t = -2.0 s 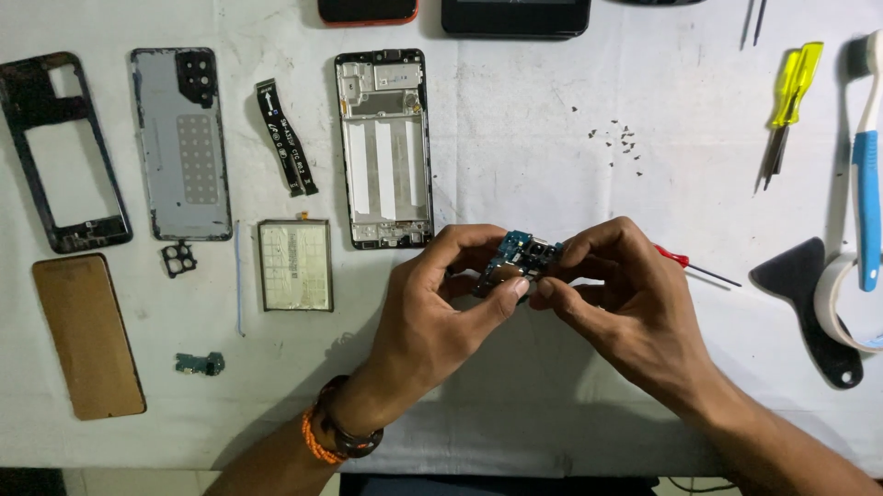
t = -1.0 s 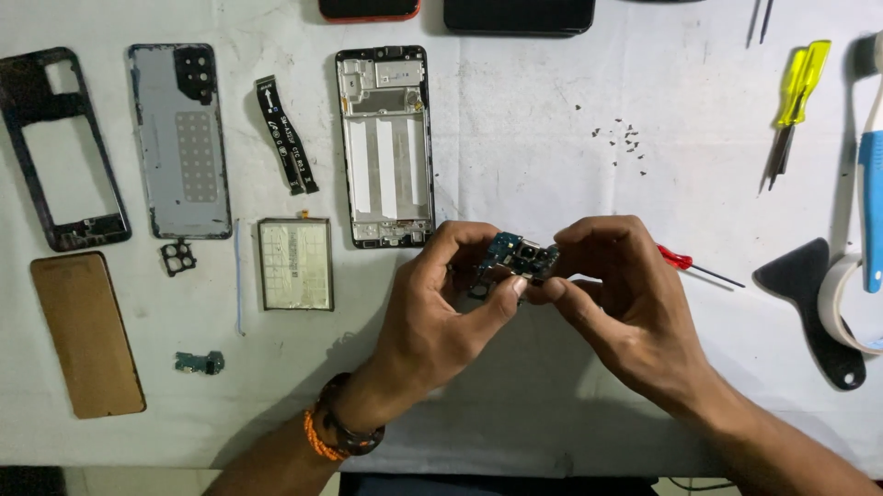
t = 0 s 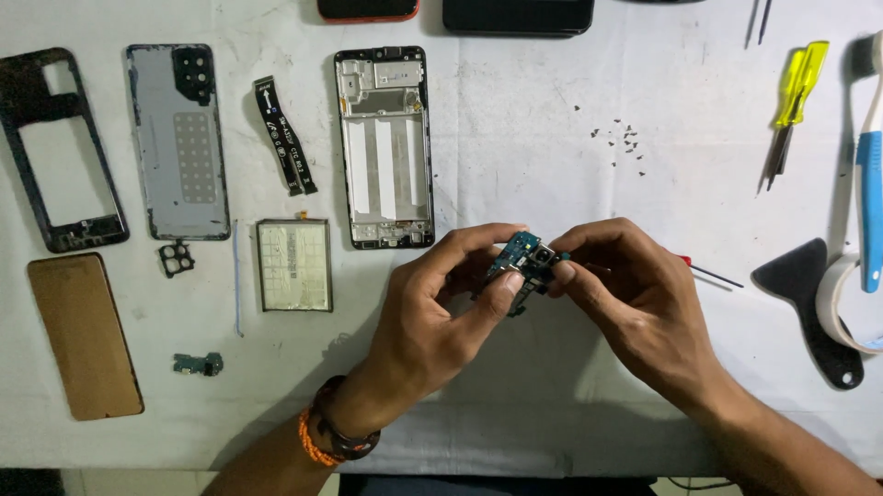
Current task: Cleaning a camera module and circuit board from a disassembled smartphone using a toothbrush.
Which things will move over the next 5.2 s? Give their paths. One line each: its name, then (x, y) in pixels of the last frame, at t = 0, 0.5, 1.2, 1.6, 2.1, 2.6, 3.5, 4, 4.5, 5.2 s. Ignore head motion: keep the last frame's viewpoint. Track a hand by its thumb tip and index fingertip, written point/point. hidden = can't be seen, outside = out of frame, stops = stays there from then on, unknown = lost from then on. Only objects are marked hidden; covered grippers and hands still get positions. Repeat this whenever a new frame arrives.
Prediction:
blue circuit board: (523, 267) (524, 258) (530, 253) (530, 253) (531, 255) (534, 256) (520, 253) (513, 243) stops
small camera module: hidden hidden hidden (532, 272) (532, 275) (536, 273) (551, 271) (545, 297) (540, 301) (536, 300)
larger square camera module: (544, 256) (527, 244) (541, 239) (542, 239) hidden hidden (526, 238) (518, 219) stops
left hand: (518, 283)/(522, 237) (508, 277)/(497, 257) (517, 287)/(500, 280) (517, 287)/(500, 280) (519, 289)/(504, 281) (522, 290)/(506, 282) (512, 270)/(495, 236) (530, 306)/(529, 284) (531, 316)/(530, 296) (528, 309)/(529, 294)
right hand: (559, 270)/(557, 254) (544, 269)/(559, 268) (542, 266)/(554, 259) (527, 275)/(553, 267) (526, 277)/(541, 263) (537, 265)/(547, 269) (551, 282)/(569, 268) (548, 298)/(569, 291) (549, 298)/(553, 288) (543, 299)/(546, 288)

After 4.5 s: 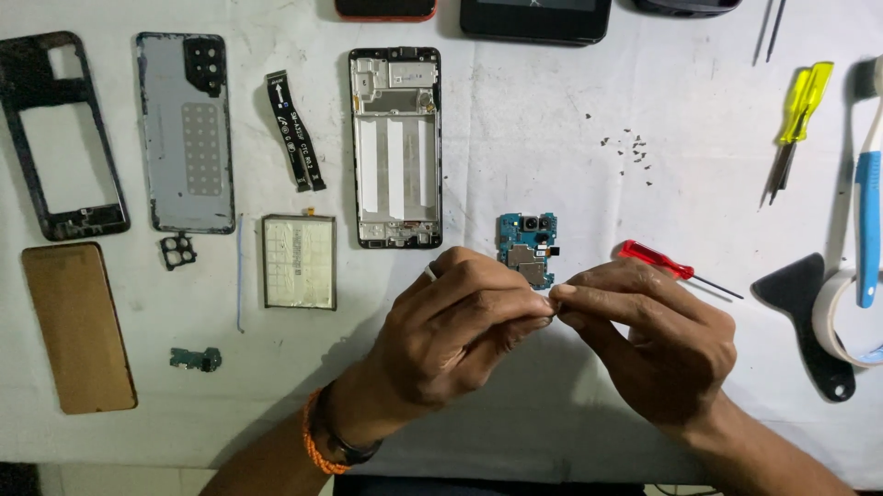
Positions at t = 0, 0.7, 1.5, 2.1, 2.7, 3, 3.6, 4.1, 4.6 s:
small camera module: (553, 306) (549, 305) (554, 301) (548, 297) (543, 299) (529, 299) (535, 286) (536, 282) (555, 297)
blue and white toothbrush: (869, 179) (869, 179) (869, 179) (869, 179) (869, 179) (869, 179) (869, 172) outside (614, 298)
left hand: (545, 320)/(546, 300) (541, 313)/(544, 298) (548, 319)/(550, 292) (544, 308)/(543, 289) (531, 309)/(534, 299) (518, 306)/(522, 297) (525, 297)/(524, 274) (523, 291)/(539, 265) (546, 313)/(556, 285)
right hand: (559, 303)/(565, 293) (553, 304)/(558, 293) (553, 296)/(568, 290) (553, 290)/(563, 290) (636, 258)/(630, 251) (776, 209)/(788, 207) (846, 190)/outside outside/(871, 217) (569, 296)/(574, 299)

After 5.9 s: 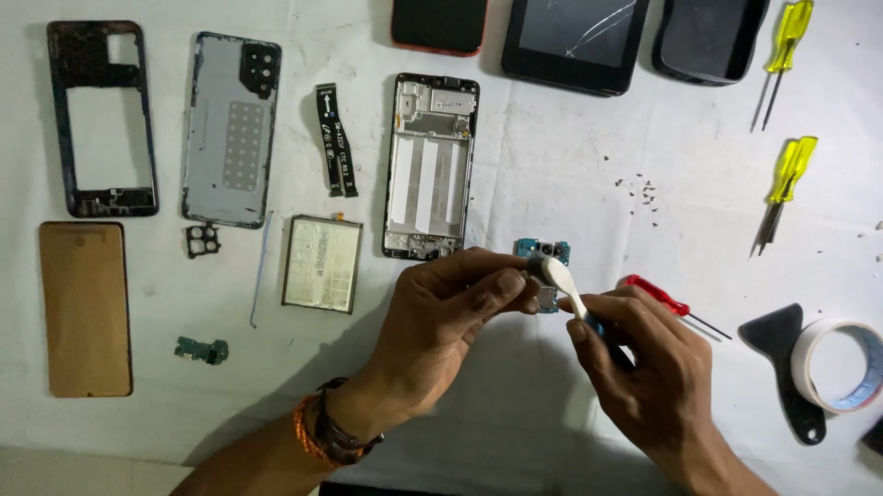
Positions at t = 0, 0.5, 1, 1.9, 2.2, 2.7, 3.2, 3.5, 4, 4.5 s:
small camera module: (533, 274) (537, 276) (536, 274) (536, 275) (542, 281) (523, 267) (543, 285) (530, 276) (533, 279) (554, 292)
blue and white toothbrush: (585, 317) (586, 317) (587, 317) (600, 312) (600, 315) (595, 324) (594, 320) (594, 320) (590, 321) (612, 323)
left hand: (514, 285)/(531, 265) (520, 286)/(538, 271) (519, 284)/(533, 266) (520, 285)/(533, 270) (526, 290)/(539, 277) (506, 278)/(519, 260) (534, 295)/(541, 280) (522, 286)/(530, 273) (520, 288)/(530, 269) (546, 306)/(549, 292)

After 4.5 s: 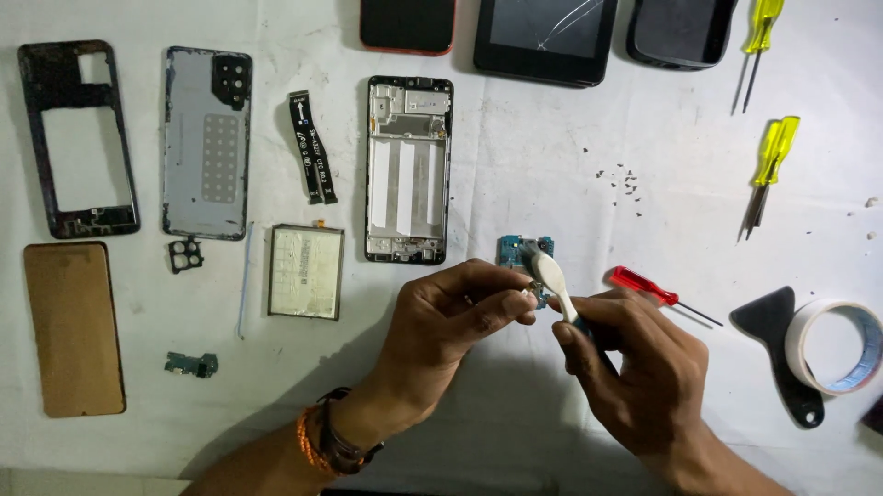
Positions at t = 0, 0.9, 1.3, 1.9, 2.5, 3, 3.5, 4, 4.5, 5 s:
small camera module: (534, 288) (512, 280) (524, 286) (513, 276) (535, 292) (512, 275) (493, 274) (529, 289) hidden hidden
blue and white toothbrush: (574, 320) (564, 319) (564, 319) (563, 322) (572, 317) (565, 318) outside (825, 232) stops
left hand: (525, 303)/(529, 288) (501, 289)/(509, 273) (511, 298)/(518, 282) (495, 290)/(511, 265) (525, 308)/(531, 288) (500, 290)/(510, 267) (480, 285)/(488, 272) (520, 296)/(531, 284) (539, 331)/(553, 330) (551, 334)/(554, 283)
right hand: (558, 320)/(566, 313) (546, 323)/(557, 317) (547, 322)/(558, 315) (544, 323)/(553, 317) (554, 321)/(559, 312) (549, 322)/(558, 317) (880, 204)/outside (834, 194)/(858, 187) (557, 359)/(548, 344) (567, 331)/(574, 321)

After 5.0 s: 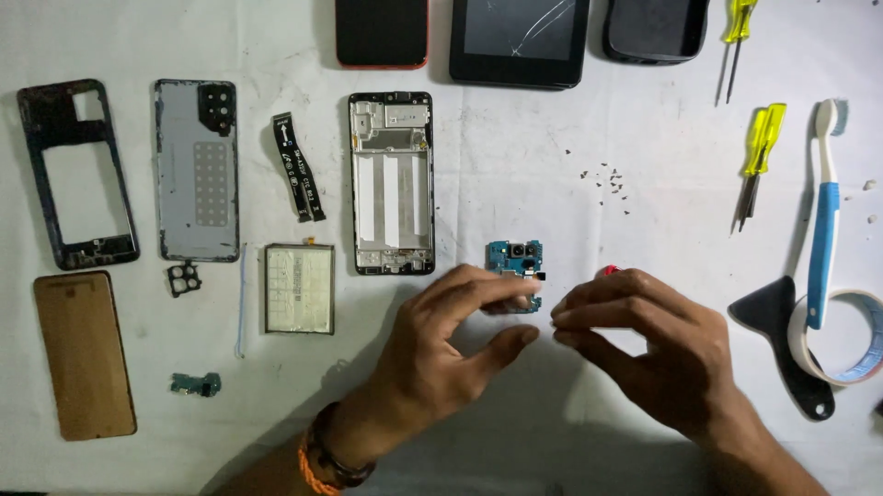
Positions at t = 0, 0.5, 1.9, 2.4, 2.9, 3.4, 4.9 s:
blue circuit board: (515, 271) (512, 282) (513, 290) (511, 291) (523, 291) (522, 291) (519, 297)
larger square camera module: (517, 249) hidden hidden (527, 281) (538, 281) hidden (532, 292)
left hand: (536, 338)/(537, 286) (518, 312)/(523, 242) (508, 302)/(512, 268) (504, 305)/(506, 273) (498, 304)/(504, 274) (500, 303)/(503, 281) (502, 306)/(502, 286)
right hand: (555, 333)/(560, 323) (586, 274)/(574, 262) (530, 298)/(529, 302) (537, 293)/(542, 294) (540, 299)/(553, 294) (543, 299)/(555, 297) (536, 307)/(544, 307)

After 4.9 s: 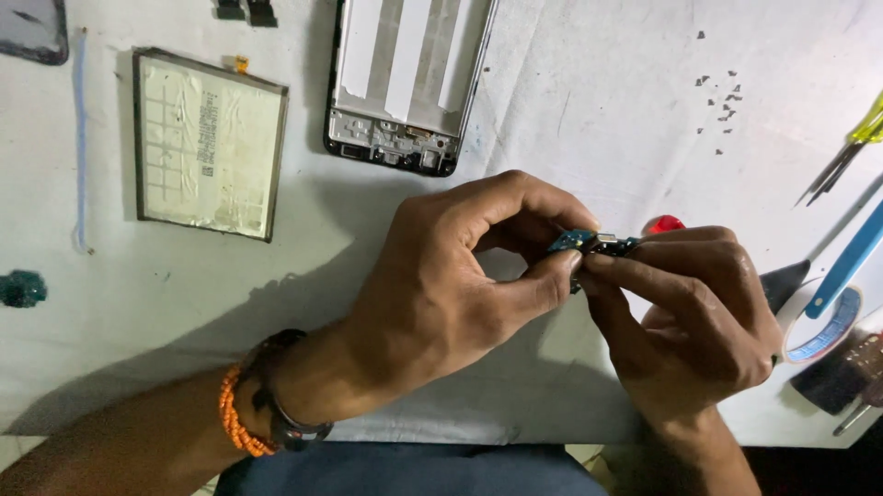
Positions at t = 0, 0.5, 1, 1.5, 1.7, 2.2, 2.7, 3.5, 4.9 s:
blue circuit board: (589, 247) (600, 247) (616, 250) (606, 273) (595, 277) (589, 280) (597, 272) (592, 265) (572, 249)
larger square camera module: (604, 241) (616, 232) (627, 239) (628, 275) (623, 274) (637, 270) (639, 257) hidden (704, 236)
left hand: (581, 262)/(592, 233) (594, 256)/(605, 218) (612, 261)/(631, 222) (619, 274)/(646, 235) (620, 285)/(642, 226) (604, 346)/(671, 222) (570, 310)/(656, 224) (572, 272)/(627, 224) (583, 274)/(607, 237)
right hand: (586, 256)/(604, 262) (615, 262)/(667, 227) (618, 271)/(627, 238) (637, 274)/(607, 258) (622, 274)/(600, 257) (642, 266)/(623, 264) (647, 250)/(629, 247) (616, 255)/(599, 257) (694, 263)/(693, 245)

